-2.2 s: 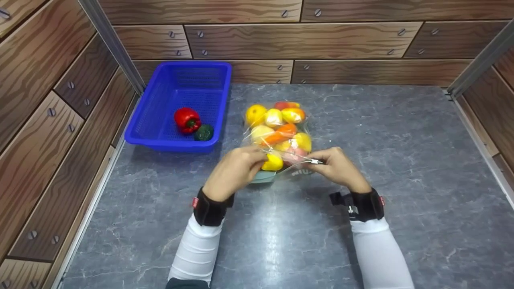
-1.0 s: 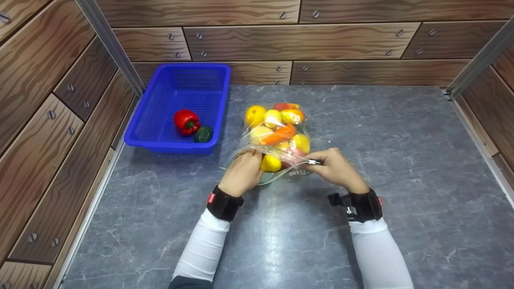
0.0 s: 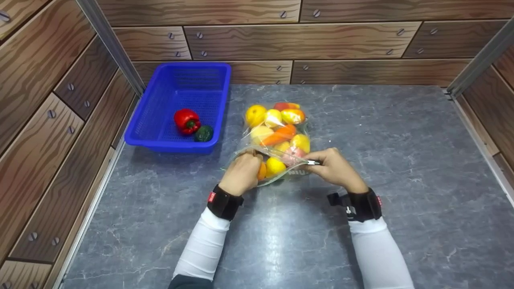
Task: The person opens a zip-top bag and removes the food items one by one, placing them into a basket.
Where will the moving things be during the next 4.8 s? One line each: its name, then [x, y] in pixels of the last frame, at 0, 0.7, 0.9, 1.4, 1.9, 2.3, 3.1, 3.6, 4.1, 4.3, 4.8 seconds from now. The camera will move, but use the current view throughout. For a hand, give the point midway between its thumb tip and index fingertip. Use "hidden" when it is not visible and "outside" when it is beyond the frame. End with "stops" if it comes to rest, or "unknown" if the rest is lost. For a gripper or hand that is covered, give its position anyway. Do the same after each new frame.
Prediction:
red-yellow peach: [258, 169] [259, 170] [260, 170] [256, 162] [237, 135] [200, 124] [200, 132] [203, 135] stops
left hand: [264, 173] [267, 177] [268, 176] [266, 166] [244, 139] [211, 126] [208, 136] [215, 142] [228, 137] [241, 141] [265, 157]

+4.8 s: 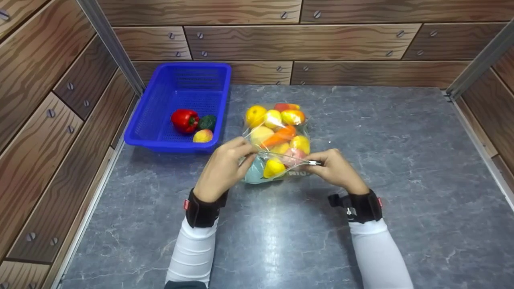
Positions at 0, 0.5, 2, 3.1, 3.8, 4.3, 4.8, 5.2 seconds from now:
yellow lemon: [274, 168] [274, 168] [279, 170] [272, 176] [272, 172] [251, 141] [202, 120] [198, 125]
left hand: [265, 158] [279, 178] [294, 170] [278, 179] [282, 174] [260, 147] [215, 126] [210, 129]

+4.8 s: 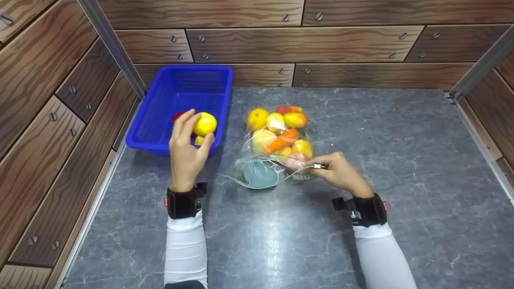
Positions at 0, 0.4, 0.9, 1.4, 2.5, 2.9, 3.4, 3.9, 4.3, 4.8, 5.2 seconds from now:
yellow lemon: [204, 124] [200, 128] [191, 133] hidden [180, 139] stops
pink-red apple: [297, 163] [297, 163] [297, 163] [297, 163] [297, 163] [297, 163] [297, 163] [297, 163] [296, 163] [290, 167] [285, 170]
left hand: [216, 129] [211, 132] [203, 137] [203, 140] [262, 155] [276, 166] [295, 179] [303, 172] [300, 171] stops

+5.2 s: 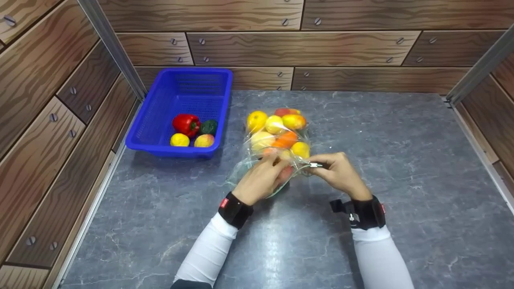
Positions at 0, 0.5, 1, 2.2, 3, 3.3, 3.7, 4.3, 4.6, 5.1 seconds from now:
pink-red apple: [284, 172] [275, 175] [271, 176] [273, 174] [254, 139] [234, 124] [210, 110] [207, 112] [207, 113] [174, 105]
left hand: [295, 172] [286, 172] [280, 177] [283, 176] [261, 143] [243, 129] [220, 113] [219, 115] [215, 115] [232, 120]

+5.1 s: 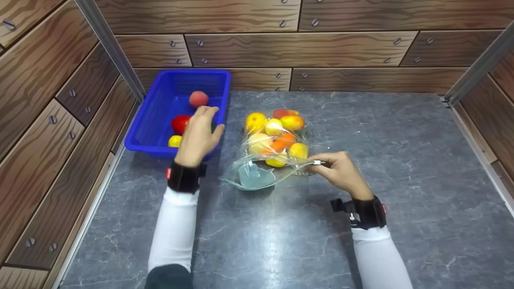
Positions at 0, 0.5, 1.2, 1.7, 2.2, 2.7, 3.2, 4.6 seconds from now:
orange carrot: [281, 144] [281, 144] [281, 144] [281, 144] [281, 144] [281, 146] [277, 148] [250, 164]
left hand: [230, 122] [269, 158] [282, 179] [279, 168] [273, 168] [273, 167] [267, 170] [241, 165]

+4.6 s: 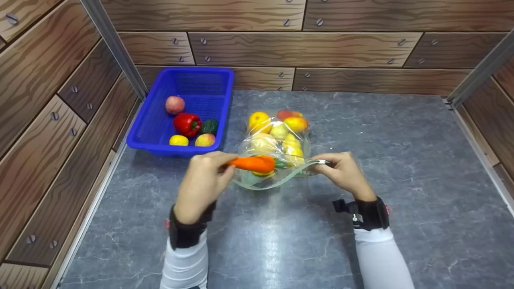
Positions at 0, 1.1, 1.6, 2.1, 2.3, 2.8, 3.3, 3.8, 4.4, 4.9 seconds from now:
orange carrot: [255, 164] [225, 129] [205, 113] [197, 117] [198, 120] [201, 118] stops
left hand: [245, 164] [201, 140] [193, 129] [197, 129] [200, 130] [206, 133] [210, 132] [245, 145] [288, 177] [274, 175]

